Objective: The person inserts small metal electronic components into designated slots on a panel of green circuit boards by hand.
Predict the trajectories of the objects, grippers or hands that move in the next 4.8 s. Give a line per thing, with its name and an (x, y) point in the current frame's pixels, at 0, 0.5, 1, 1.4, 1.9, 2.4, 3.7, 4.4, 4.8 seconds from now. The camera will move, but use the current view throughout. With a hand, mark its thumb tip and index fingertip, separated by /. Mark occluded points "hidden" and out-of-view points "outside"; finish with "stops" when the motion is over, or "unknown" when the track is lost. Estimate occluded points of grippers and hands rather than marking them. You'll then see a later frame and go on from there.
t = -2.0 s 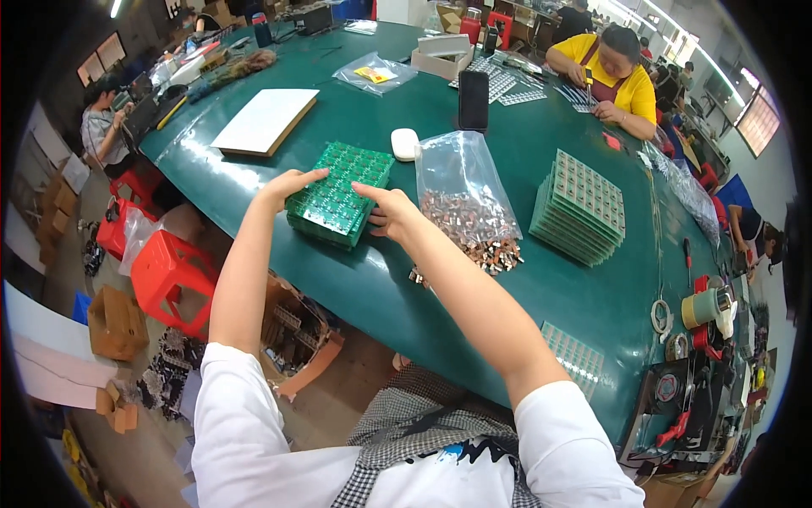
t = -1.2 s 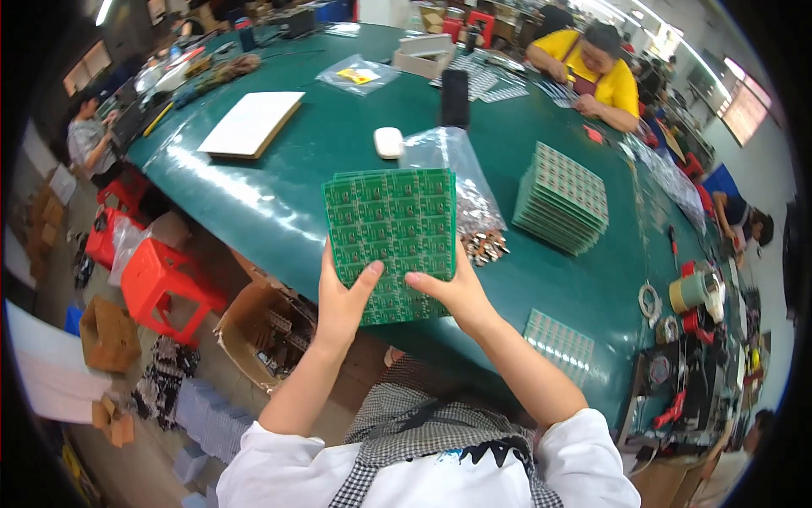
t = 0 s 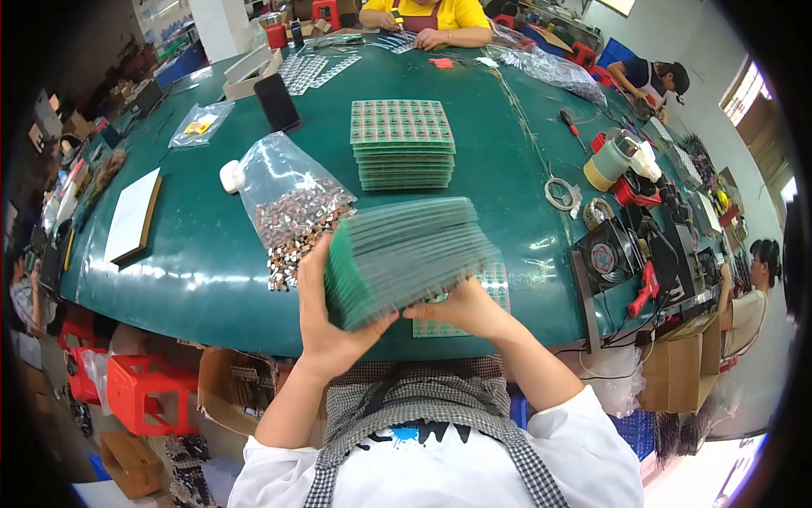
stack of green circuit board panels: (406, 258) (421, 268) (499, 251) (474, 292) (467, 293) (466, 274) (465, 289) (462, 290) (453, 284)
left hand: (390, 312)/(327, 238) (423, 334)/(458, 354) (489, 334)/(537, 316) (425, 281)/(410, 262) (427, 287)/(404, 265) (430, 298)/(392, 238) (441, 328)/(396, 259) (433, 286)/(398, 274) (433, 291)/(386, 274)
right hand: (409, 307)/(414, 242) (556, 289)/(485, 275) (547, 276)/(522, 269) (514, 282)/(503, 277) (499, 288)/(499, 280) (501, 291)/(503, 254) (493, 327)/(507, 275) (497, 290)/(496, 302) (533, 284)/(530, 272)

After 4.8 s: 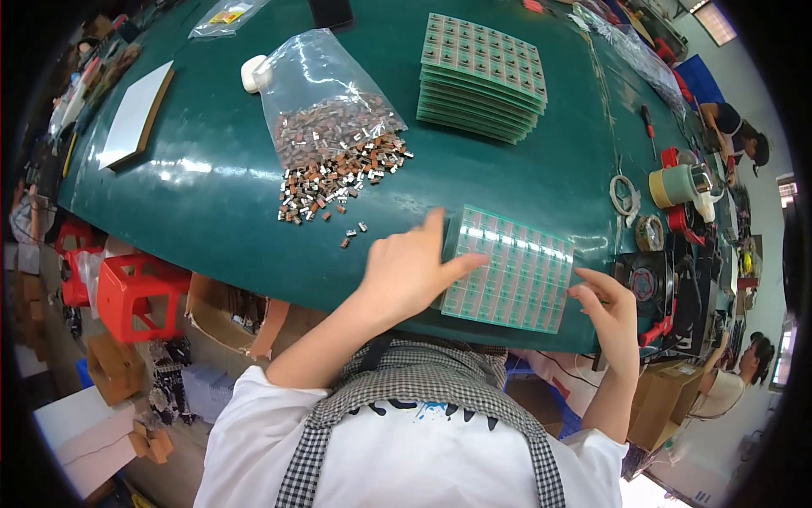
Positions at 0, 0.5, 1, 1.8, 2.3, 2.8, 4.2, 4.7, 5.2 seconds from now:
small metal slide switch: hidden (434, 299) (474, 224) stops
small metal slide switch: hidden hidden hidden (437, 268) (452, 287) (485, 230) stops
small metal slide switch: hidden hidden hidden (340, 236) (340, 236) (346, 245) (473, 280) (500, 233) (502, 236)
left hand: (472, 265)/(421, 226) (425, 301)/(413, 288) (393, 253)/(384, 228) (444, 288)/(440, 252) (453, 311)/(468, 294) (343, 260)/(339, 237) (463, 298)/(467, 242) (337, 227)/(333, 219) (360, 229)/(356, 219)
right hand: (577, 291)/(575, 274) (466, 314)/(462, 279) (487, 241)/(480, 229) (476, 277)/(461, 248) (463, 303)/(453, 284) (499, 242)/(497, 230) (489, 293)/(483, 273) (510, 243)/(509, 234) (511, 246)/(511, 238)

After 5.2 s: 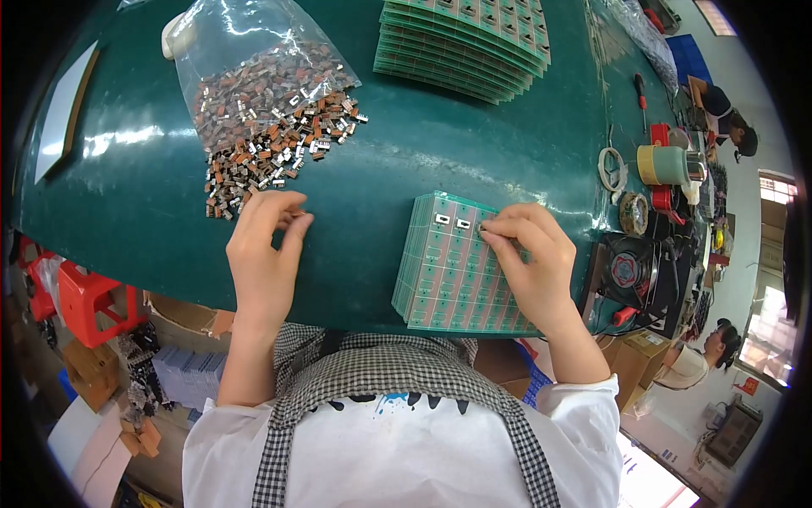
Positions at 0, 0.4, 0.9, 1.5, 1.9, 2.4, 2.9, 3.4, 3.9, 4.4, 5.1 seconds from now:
small metal slide switch: (302, 211) (410, 264) (453, 284) (499, 234) stops
small metal slide switch: hidden (291, 205) (291, 205) (331, 213) (455, 296) (480, 339) (514, 239) stops
small metal slide switch: hidden hidden hidden hidden hidden hidden hidden hidden hidden (466, 325) (485, 336)
left hand: (304, 217)/(298, 205) (397, 270)/(411, 250) (429, 291)/(444, 255) (314, 221)/(315, 208) (429, 302)/(441, 281) (462, 342)/(468, 318) (274, 185)/(254, 160) (323, 202)/(323, 187) (339, 204)/(330, 196) (443, 326)/(448, 309) (470, 332)/(483, 322)
right hand: (490, 234)/(492, 226) (486, 239)/(488, 226) (472, 301)/(466, 279) (507, 242)/(510, 234) (477, 295)/(482, 270) (478, 337)/(480, 323) (522, 250)/(522, 235) (524, 241)/(524, 233) (522, 247)/(525, 236) (472, 321)/(474, 297) (470, 350)/(480, 338)

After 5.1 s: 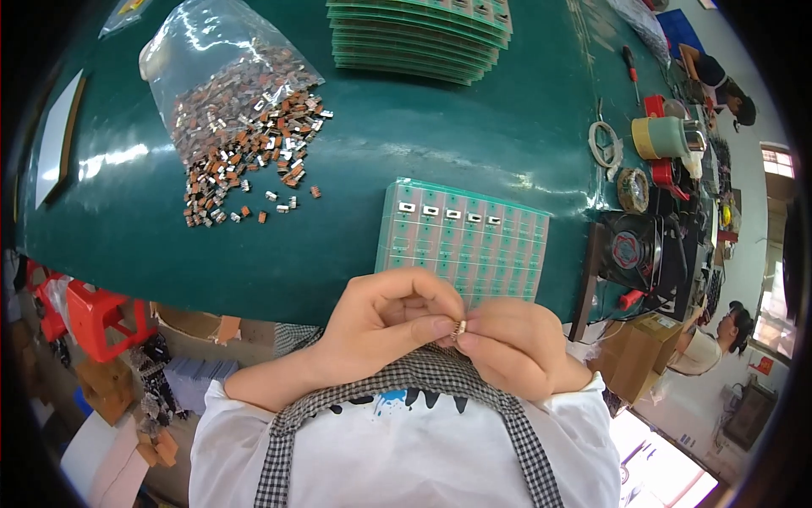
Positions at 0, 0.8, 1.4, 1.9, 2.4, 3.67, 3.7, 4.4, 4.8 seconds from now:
small metal slide switch: (461, 328) (509, 224) stops
small metal slide switch: hidden hidden hidden (436, 290) (458, 323) (525, 227) stops
left hand: (443, 324)/(456, 313) (314, 197)/(311, 183) (387, 275)/(394, 252) (425, 301)/(442, 261) (438, 326)/(454, 261) (300, 209)/(294, 199) (312, 219)/(308, 207) (422, 295)/(447, 269) (424, 294)/(449, 264)
right hand: (449, 343)/(454, 330) (518, 231)/(518, 219) (517, 230)/(521, 216) (493, 258)/(492, 236) (455, 332)/(458, 310) (529, 235)/(532, 213) (530, 235)/(533, 216) (534, 229)/(534, 212) (534, 228)/(534, 214)

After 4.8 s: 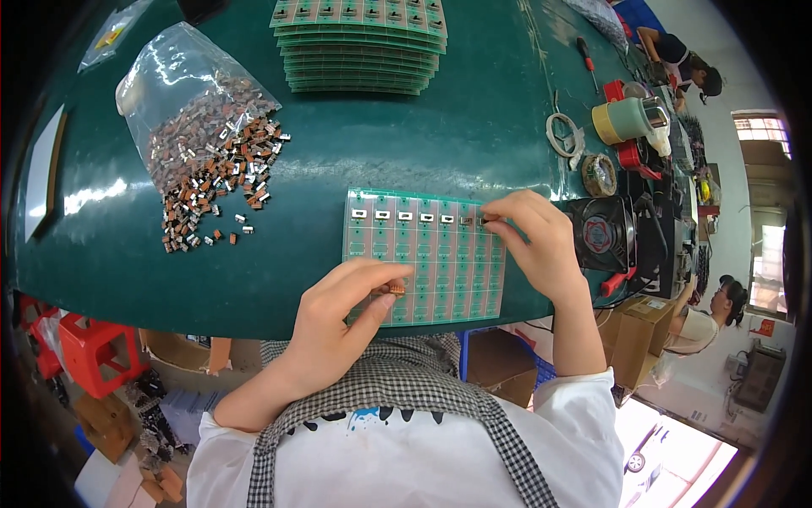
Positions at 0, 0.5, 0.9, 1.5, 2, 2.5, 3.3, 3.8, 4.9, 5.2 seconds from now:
small metal slide switch: (397, 290) (398, 287) (411, 297) (427, 324) (500, 224) (496, 225) (490, 226) stops
small metal slide switch: hidden hidden hidden hidden hidden hidden (320, 289) (337, 345) (348, 249) (348, 249)
small metal slide switch: hidden hidden hidden hidden hidden hidden hidden hidden (366, 276) (388, 250)
left hand: (388, 299)/(407, 266) (388, 297)/(408, 265) (397, 306)/(413, 265) (412, 331)/(436, 297) (235, 236)/(227, 217) (259, 230)/(251, 217) (319, 285)/(312, 268) (356, 353)/(347, 326) (329, 289)/(323, 261) (252, 243)/(243, 229)
right hand: (493, 224)/(491, 209) (492, 227)/(487, 213) (465, 273)/(462, 254) (430, 330)/(429, 308) (507, 230)/(503, 209) (504, 247)/(500, 221) (395, 319)/(379, 298) (370, 350)/(343, 334) (387, 286)/(384, 266) (414, 258)/(401, 241)

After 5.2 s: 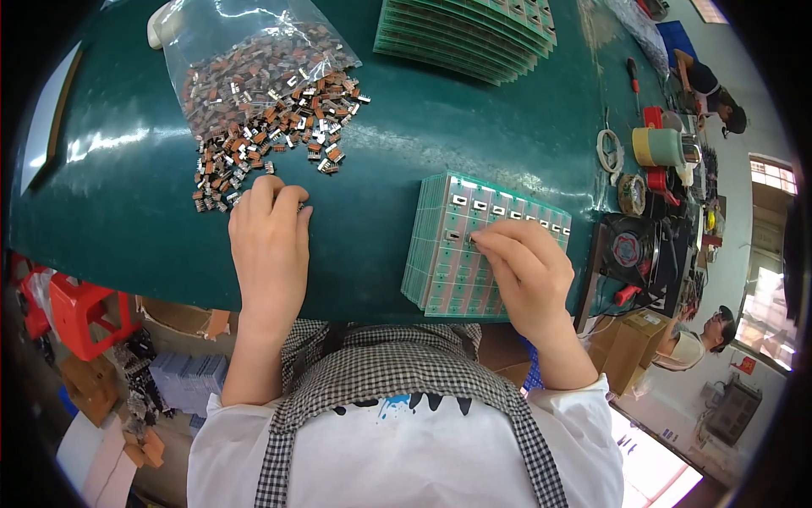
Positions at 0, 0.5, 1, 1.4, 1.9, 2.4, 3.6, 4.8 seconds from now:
small metal slide switch: (301, 206) (354, 232) (423, 265) (452, 292) (475, 265) (493, 243) (486, 241) (486, 241)
small metal slide switch: (288, 200) (288, 200) (288, 200) (288, 200) (288, 200) (290, 202) (444, 298) (506, 244)
left hand: (303, 209)/(296, 192) (375, 245)/(378, 225) (408, 272)/(418, 244) (436, 290)/(450, 254) (436, 302)/(443, 255) (291, 205)/(288, 189) (427, 296)/(446, 259) (346, 191)/(348, 183)
right hand: (486, 249)/(483, 231) (488, 252)/(484, 238) (482, 250)/(478, 234) (459, 302)/(460, 279) (486, 298)/(490, 280) (501, 250)/(502, 239) (450, 305)/(454, 294) (511, 251)/(514, 242)

